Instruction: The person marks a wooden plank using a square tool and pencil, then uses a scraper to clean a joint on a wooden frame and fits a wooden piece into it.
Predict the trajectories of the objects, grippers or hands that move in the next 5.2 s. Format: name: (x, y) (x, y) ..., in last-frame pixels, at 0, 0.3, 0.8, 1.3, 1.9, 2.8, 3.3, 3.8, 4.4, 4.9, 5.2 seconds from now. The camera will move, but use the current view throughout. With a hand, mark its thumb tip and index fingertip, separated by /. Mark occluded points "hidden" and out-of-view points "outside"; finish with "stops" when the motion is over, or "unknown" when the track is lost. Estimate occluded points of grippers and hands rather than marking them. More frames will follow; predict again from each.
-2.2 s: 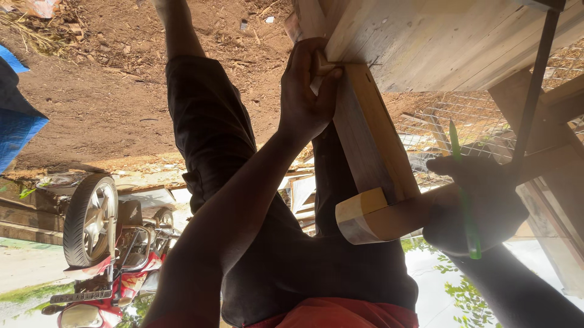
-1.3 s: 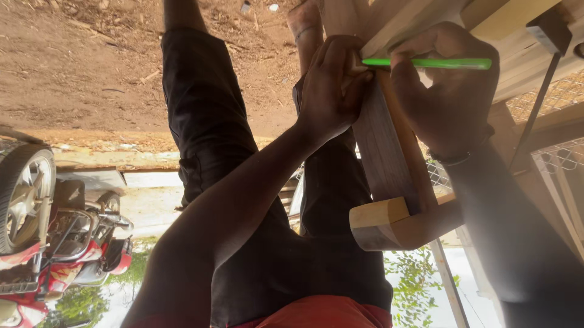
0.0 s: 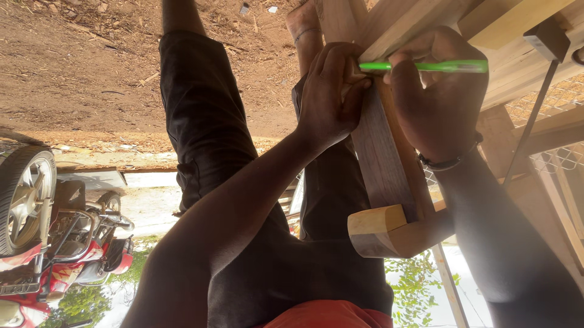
green pen: (422, 67) (423, 70) (424, 66) (428, 72) (422, 69) (427, 66) (427, 63) (477, 71) outside outside outside
small wooden block: (355, 71) (356, 72) (357, 73) (356, 75) (354, 72) (354, 73) (349, 72) (447, 170) outside outside outside
left hand: (364, 79)/(358, 49) (363, 80)/(359, 50) (366, 81)/(361, 51) (365, 78)/(364, 54) (366, 81)/(363, 52) (364, 77)/(361, 52) (360, 80)/(355, 52) (339, 62)/(332, 52) outside outside outside
right hand: (403, 57)/(399, 61) (403, 57)/(399, 64) (405, 54)/(401, 60) (408, 61)/(405, 65) (404, 59)/(399, 65) (407, 56)/(402, 62) (406, 58)/(406, 65) (459, 73)/(452, 63) outside outside outside

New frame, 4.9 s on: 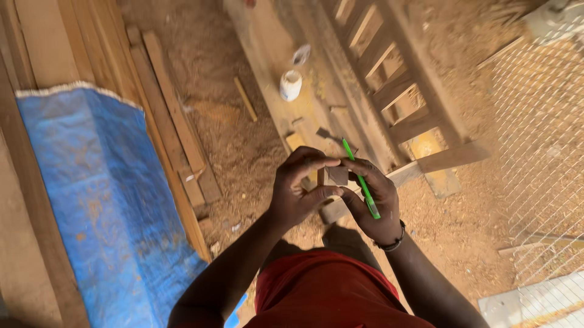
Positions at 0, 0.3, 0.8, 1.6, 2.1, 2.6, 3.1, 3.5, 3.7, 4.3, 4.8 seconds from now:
green pen: (361, 179) (404, 152) (396, 142) (381, 156) (397, 157) (368, 191) (335, 211) (340, 179) (335, 182) (318, 165) (330, 151)
small wooden block: (336, 175) (388, 151) (392, 144) (337, 149) (352, 154) (313, 206) (280, 247) (286, 235) (294, 231) (305, 220) (309, 214)
wide metal chisel (scraper): (334, 139) (334, 139) (334, 139) (334, 139) (334, 139) (334, 139) (334, 139) (334, 139) (334, 139) (334, 139) (331, 155)
left hand: (342, 192)/(335, 161) (385, 166)/(383, 128) (402, 158)/(387, 123) (327, 162)/(343, 144) (348, 174)/(344, 142) (320, 229)/(308, 192) (282, 264)/(276, 236) (292, 244)/(286, 226) (298, 236)/(289, 223) (311, 226)/(299, 216) (312, 221)/(303, 208)
right hand: (337, 189)/(343, 162) (384, 164)/(395, 135) (382, 151)/(394, 131) (370, 159)/(374, 154) (391, 153)/(381, 143) (354, 192)/(343, 180) (331, 211)/(325, 202) (342, 178)/(342, 178) (338, 175)/(337, 172) (326, 171)/(323, 162) (340, 178)/(337, 171)

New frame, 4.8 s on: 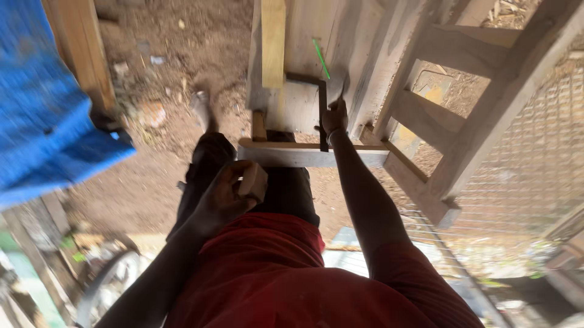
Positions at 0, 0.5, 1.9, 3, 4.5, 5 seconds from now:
small wooden block: (253, 182) (282, 187) (430, 163) (441, 160) hidden hidden
black try square: (322, 94) (392, 80) (418, 90) stops
wide metal chisel (scraper): (344, 87) (405, 88) (477, 259) (464, 233) (466, 226) (463, 225)
left hand: (251, 202)/(249, 164) (279, 208)/(284, 168) (423, 159)/(445, 157) (422, 160)/(450, 167) (426, 158)/(436, 153) (426, 159)/(432, 157)
right hand: (330, 103)/(332, 91) (352, 82)/(355, 80) (388, 198)/(392, 194) (388, 188)/(391, 189) (389, 184)/(395, 185) (391, 182)/(395, 184)

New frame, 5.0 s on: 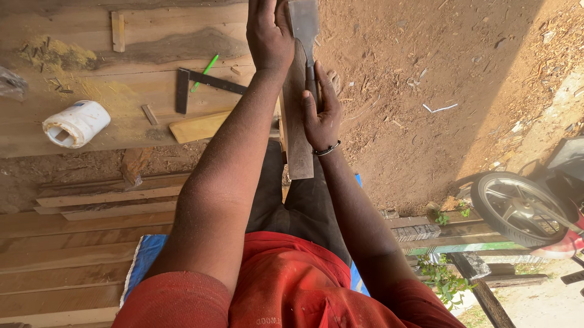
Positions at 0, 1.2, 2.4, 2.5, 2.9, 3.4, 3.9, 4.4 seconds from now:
wide metal chisel (scraper): (308, 51) (298, 46) (302, 44) (300, 46) (303, 40) (315, 40) (304, 24) outside
left hand: (284, 0)/outside outside outside outside outside outside outside outside
right hand: (305, 91)/(320, 65) (291, 88)/(308, 61) (292, 86)/(310, 60) (291, 87)/(309, 60) (299, 80)/(314, 50) (314, 73)/(325, 40) (304, 68)/(316, 38) (311, 57)/(321, 26)

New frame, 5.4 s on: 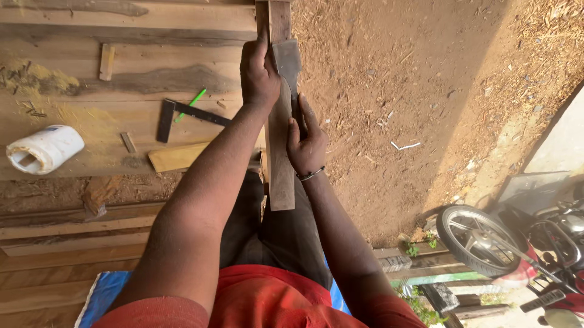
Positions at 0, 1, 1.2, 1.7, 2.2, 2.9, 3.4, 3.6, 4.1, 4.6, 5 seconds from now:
small wooden block: (280, 22) (281, 24) (279, 16) (277, 22) (279, 16) (275, 15) (269, 18) (279, 15) (277, 8) (279, 19) (274, 9)
wide metal chisel (scraper): (292, 86) (295, 86) (292, 77) (295, 83) (294, 74) (289, 79) (287, 48) (291, 75) (288, 55) (290, 70) (287, 61)
left hand: (265, 48)/(263, 16) (269, 54)/(266, 24) (268, 54)/(265, 23) (265, 54)/(261, 22) (267, 52)/(263, 22) (269, 56)/(261, 20) (266, 54)/(266, 34) (265, 52)/(265, 31) (268, 50)/(265, 27) (267, 52)/(261, 20) (268, 51)/(264, 22)
right hand: (295, 118)/(303, 93) (296, 120)/(305, 96) (296, 118)/(305, 94) (296, 113)/(304, 88) (296, 111)/(305, 86) (292, 111)/(301, 85) (290, 101)/(299, 75) (291, 103)/(300, 77) (290, 98)/(300, 70) (291, 103)/(300, 74) (292, 104)/(301, 76)

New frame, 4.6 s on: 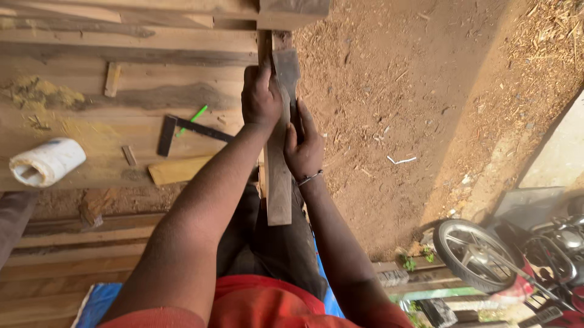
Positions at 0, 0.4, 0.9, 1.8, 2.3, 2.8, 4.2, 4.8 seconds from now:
small wooden block: (282, 42) (277, 33) (278, 35) (283, 42) (283, 28) (277, 19) hidden hidden
wide metal chisel (scraper): (291, 92) (288, 83) (295, 83) (295, 91) (296, 85) (293, 67) (241, 137) (242, 121)
left hand: (269, 73)/(265, 43) (270, 72)/(267, 45) (268, 70)/(264, 41) (269, 59)/(267, 29) (267, 62)/(266, 33) (265, 59)/(266, 32) (256, 117)/(258, 104) (273, 74)/(277, 80)
right hand: (292, 123)/(301, 97) (292, 124)/(302, 98) (295, 120)/(305, 94) (293, 111)/(304, 83) (292, 113)/(305, 86) (295, 111)/(305, 84) (241, 132)/(243, 133) (254, 120)/(255, 116)

